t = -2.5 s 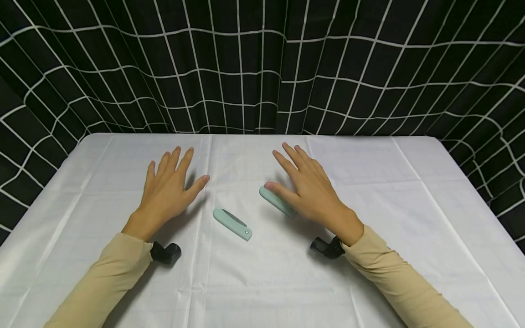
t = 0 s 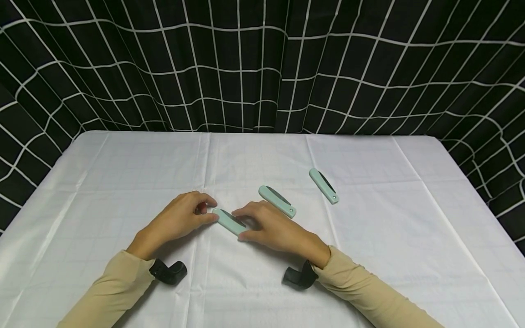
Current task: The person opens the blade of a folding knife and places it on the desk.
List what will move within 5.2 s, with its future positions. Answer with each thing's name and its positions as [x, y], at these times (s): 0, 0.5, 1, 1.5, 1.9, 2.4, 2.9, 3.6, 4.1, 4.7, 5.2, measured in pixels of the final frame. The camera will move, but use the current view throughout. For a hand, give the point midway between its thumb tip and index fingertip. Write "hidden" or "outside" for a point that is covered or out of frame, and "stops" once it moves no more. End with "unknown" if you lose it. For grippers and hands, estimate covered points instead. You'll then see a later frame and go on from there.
mint green folding knife: [231, 223] [232, 225] [235, 224] [238, 227] [240, 227] [239, 219] [243, 224] [245, 215] [244, 223] [244, 228] [242, 218]
left hand: [232, 208] [233, 213] [239, 207] [244, 209] [245, 210] [244, 205] [249, 209] [244, 204] [247, 205] [250, 217] [245, 207]
right hand: [249, 220] [250, 217] [252, 215] [250, 213] [254, 214] [255, 206] [254, 208] [262, 197] [261, 202] [260, 206] [265, 196]

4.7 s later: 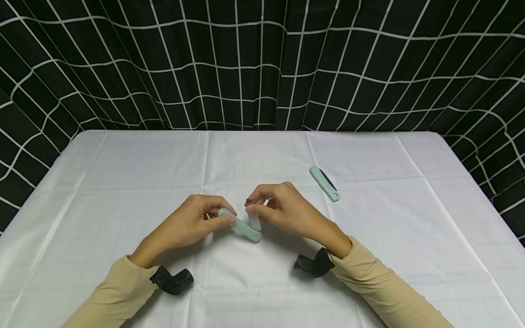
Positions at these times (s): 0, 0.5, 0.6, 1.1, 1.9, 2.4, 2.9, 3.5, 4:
mint green folding knife: [244, 228] [242, 218] [242, 214] [239, 202] [235, 194] [240, 206] [240, 203] [240, 183] [238, 175]
left hand: [250, 216] [245, 206] [244, 203] [239, 192] [233, 185] [237, 203] [237, 198] [233, 181] [229, 175]
right hand: [260, 205] [265, 195] [268, 191] [277, 181] [279, 177] [277, 183] [280, 183] [289, 168] [287, 166]

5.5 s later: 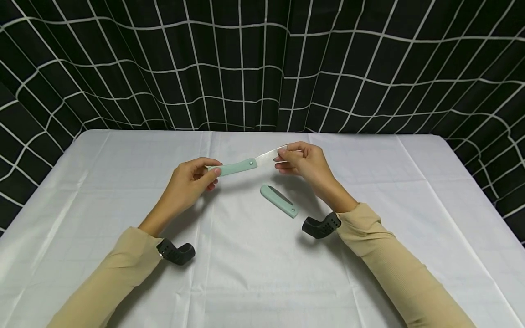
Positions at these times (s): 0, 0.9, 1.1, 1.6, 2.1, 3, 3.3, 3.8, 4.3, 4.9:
left hand: [237, 168] [240, 172] [242, 174] [240, 175] [242, 173] [261, 176] [267, 178] [274, 182] [274, 189] [272, 189]
right hand: [290, 153] [284, 150] [282, 152] [278, 156] [278, 160] [292, 172] [294, 179] [298, 191] [295, 200] [294, 201]

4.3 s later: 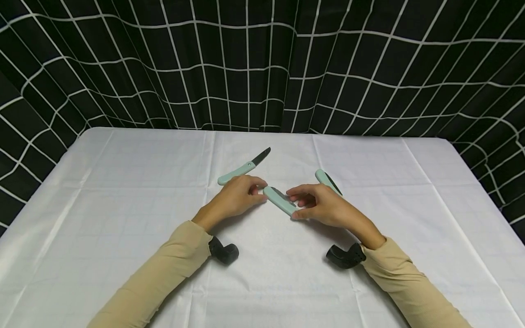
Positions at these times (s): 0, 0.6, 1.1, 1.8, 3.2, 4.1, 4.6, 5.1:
right hand: [298, 202] [298, 203] [299, 197] [296, 189] [300, 189] [302, 184] [301, 191] [311, 180]

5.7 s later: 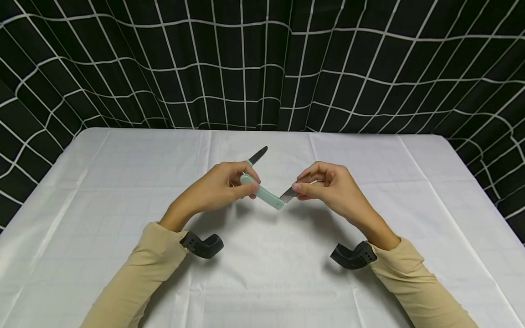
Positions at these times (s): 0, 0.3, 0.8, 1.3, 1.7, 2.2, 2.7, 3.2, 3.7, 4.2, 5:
mint green folding knife: [271, 198] [274, 201] [283, 190] [284, 171] [286, 160] [285, 158] [285, 163] [284, 169] [280, 172] [276, 176] [268, 172]
left hand: [270, 186] [272, 194] [274, 184] [270, 169] [269, 161] [267, 161] [268, 166] [268, 174] [267, 180] [262, 186] [258, 185]
right hand: [304, 183] [304, 184] [312, 177] [321, 163] [326, 160] [320, 161] [321, 158] [320, 158] [323, 163] [319, 164] [304, 157]

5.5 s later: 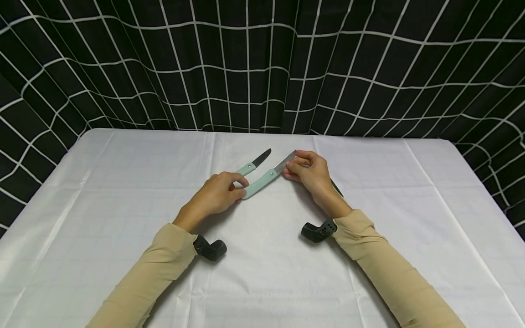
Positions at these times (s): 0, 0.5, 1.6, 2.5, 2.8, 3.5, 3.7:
left hand: [260, 188] [260, 185] [263, 184] [289, 177] [301, 176] [316, 171] [317, 172]
right hand: [300, 160] [299, 161] [309, 159] [333, 166] [337, 171] [340, 185] [339, 187]

